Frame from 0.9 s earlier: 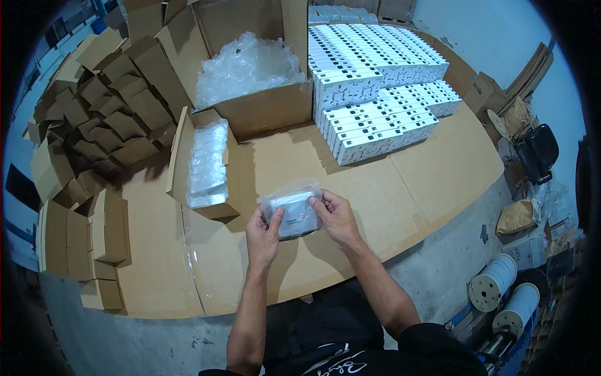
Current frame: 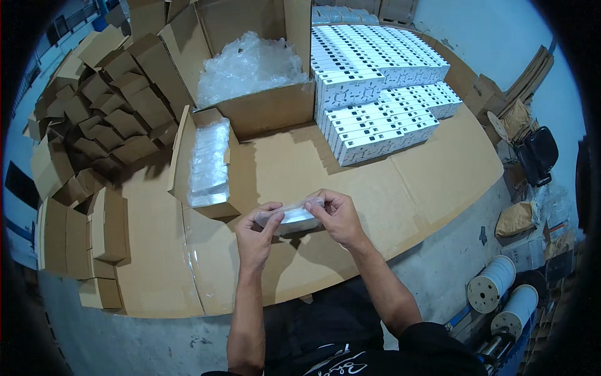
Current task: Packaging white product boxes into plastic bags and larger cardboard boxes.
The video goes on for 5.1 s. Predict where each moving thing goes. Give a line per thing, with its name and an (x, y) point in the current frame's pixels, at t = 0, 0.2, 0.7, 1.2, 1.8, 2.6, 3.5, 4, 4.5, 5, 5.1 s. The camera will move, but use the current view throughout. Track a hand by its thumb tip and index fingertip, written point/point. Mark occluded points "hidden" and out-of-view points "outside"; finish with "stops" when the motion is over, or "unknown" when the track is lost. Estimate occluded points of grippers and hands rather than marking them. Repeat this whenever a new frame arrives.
white product box in clear plastic bag: (296, 219) (294, 217) (301, 222) (304, 205) (224, 169) (213, 189) hidden hidden hidden hidden hidden
long cardboard box of bagged products: (211, 165) (211, 165) (211, 165) (211, 165) (211, 165) (211, 165) (211, 165) (209, 161) (227, 185) (284, 224) (287, 224)
left hand: (280, 214)/(277, 210) (277, 207)/(271, 206) (280, 212)/(285, 216) (278, 227)/(273, 215) (294, 237)/(283, 218) (289, 237)/(278, 218) (283, 234)/(269, 222) (243, 188)/(190, 197) (236, 226)/(195, 211) (255, 253)/(239, 225) (255, 248)/(235, 223)
right hand: (307, 205)/(304, 203) (307, 203)/(309, 189) (315, 223)/(310, 210) (320, 206)/(319, 194) (248, 173)/(244, 162) (239, 186)/(208, 179) (238, 218)/(215, 178) (335, 228)/(329, 201) (321, 238)/(323, 207) (335, 223)/(348, 206) (340, 217)/(351, 210)

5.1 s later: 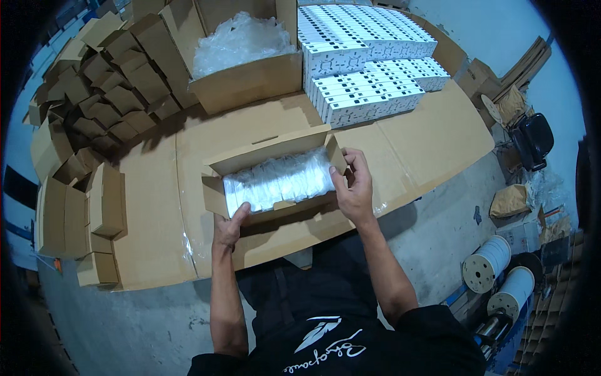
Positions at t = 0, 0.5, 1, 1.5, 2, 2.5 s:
left hand: (247, 209)/(228, 187) (239, 208)/(223, 188) (242, 209)/(218, 179) (244, 217)/(233, 186) (236, 198)/(234, 185) (230, 207)/(223, 186)
right hand: (328, 173)/(337, 166) (338, 181)/(344, 181) (335, 181)/(342, 166) (324, 196)/(321, 178) (308, 208)/(300, 197) (301, 217)/(298, 206)

